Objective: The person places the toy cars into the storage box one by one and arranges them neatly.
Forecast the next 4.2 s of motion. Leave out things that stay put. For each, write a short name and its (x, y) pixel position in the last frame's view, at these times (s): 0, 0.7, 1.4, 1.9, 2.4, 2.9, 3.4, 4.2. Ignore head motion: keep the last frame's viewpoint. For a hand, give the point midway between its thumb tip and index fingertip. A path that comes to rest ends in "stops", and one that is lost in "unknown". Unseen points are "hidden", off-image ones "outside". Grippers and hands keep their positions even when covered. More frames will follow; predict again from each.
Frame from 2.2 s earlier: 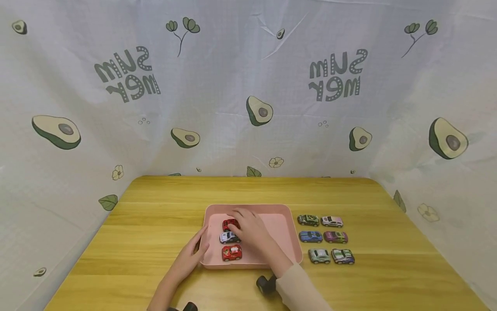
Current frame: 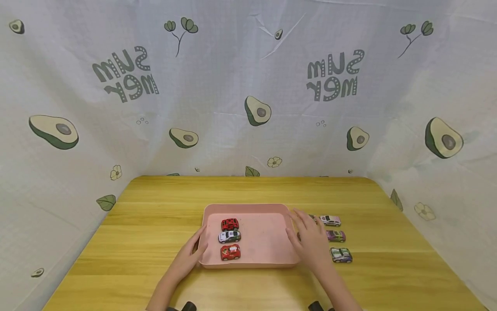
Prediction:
white and green patterned toy car: (341, 255) (341, 255) (341, 255) (341, 255) (341, 255) (342, 255) (340, 251) (308, 237)
right hand: (297, 222) (326, 228) (351, 238) (344, 249) (344, 255) (344, 255) (340, 249) (310, 239)

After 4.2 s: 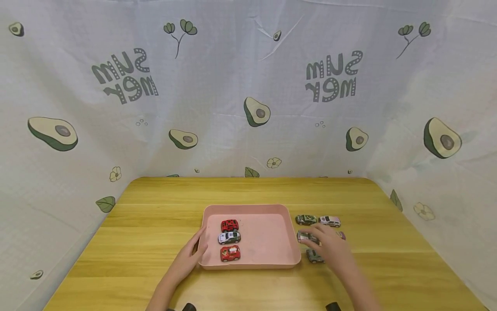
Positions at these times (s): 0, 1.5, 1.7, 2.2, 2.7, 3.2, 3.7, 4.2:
white and green patterned toy car: (308, 238) (255, 252) stops
right hand: (310, 239) (256, 257) (255, 257) (258, 255) (264, 244) (282, 236) (307, 233) (325, 230)

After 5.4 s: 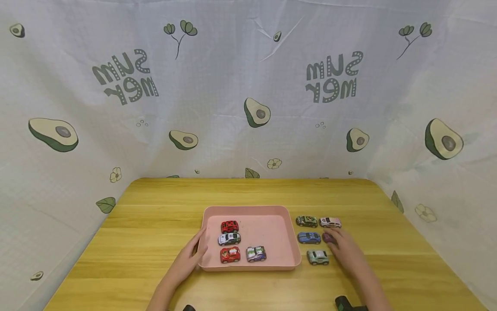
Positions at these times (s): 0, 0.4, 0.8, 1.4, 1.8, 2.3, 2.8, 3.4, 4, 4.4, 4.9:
purple toy car: (332, 238) (331, 236) (329, 233) (323, 226) (312, 223) (287, 222) (265, 227) (253, 235) stops
right hand: (337, 238) (338, 237) (336, 233) (330, 230) (319, 226) (295, 226) (272, 231) (258, 236) (257, 239) (257, 237) (271, 227)

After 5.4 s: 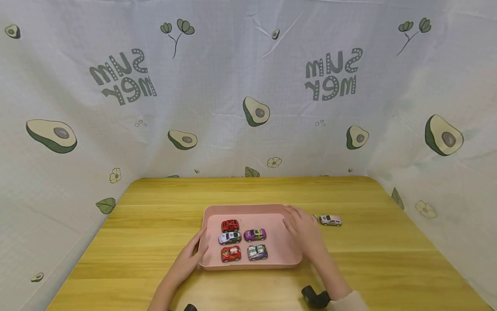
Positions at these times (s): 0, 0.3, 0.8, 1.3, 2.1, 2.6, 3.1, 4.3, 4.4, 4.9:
pink and white toy car: (330, 219) (330, 219) (330, 219) (330, 219) (328, 219) (328, 218) (325, 216) (282, 211) (276, 212) (254, 217)
right hand: (293, 215) (305, 215) (326, 216) (334, 214) (332, 220) (332, 219) (331, 217) (287, 213) (281, 213) (260, 220)

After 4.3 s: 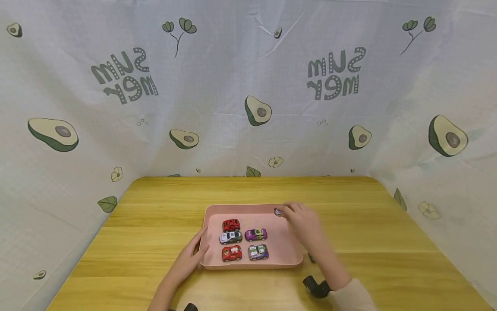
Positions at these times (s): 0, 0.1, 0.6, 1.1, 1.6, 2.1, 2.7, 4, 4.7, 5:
pink and white toy car: (283, 212) (277, 212) (255, 217) (253, 222) stops
right hand: (289, 213) (282, 213) (261, 220) (256, 224) (257, 224) (258, 219) (267, 214) (294, 228) (305, 238) (310, 242)

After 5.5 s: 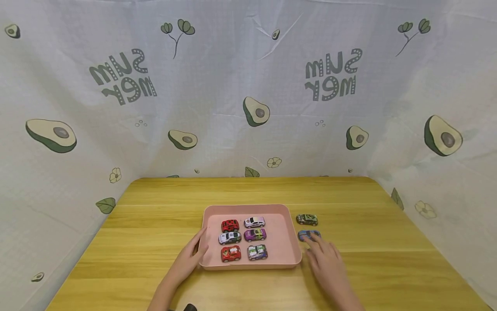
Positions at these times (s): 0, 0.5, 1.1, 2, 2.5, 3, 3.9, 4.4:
pale green toy car: (318, 254) (318, 254) (315, 254) (315, 251) (303, 242) (283, 248) stops
right hand: (315, 246) (319, 252) (320, 259) (320, 253) (308, 248) (289, 252) (286, 257) (285, 252)

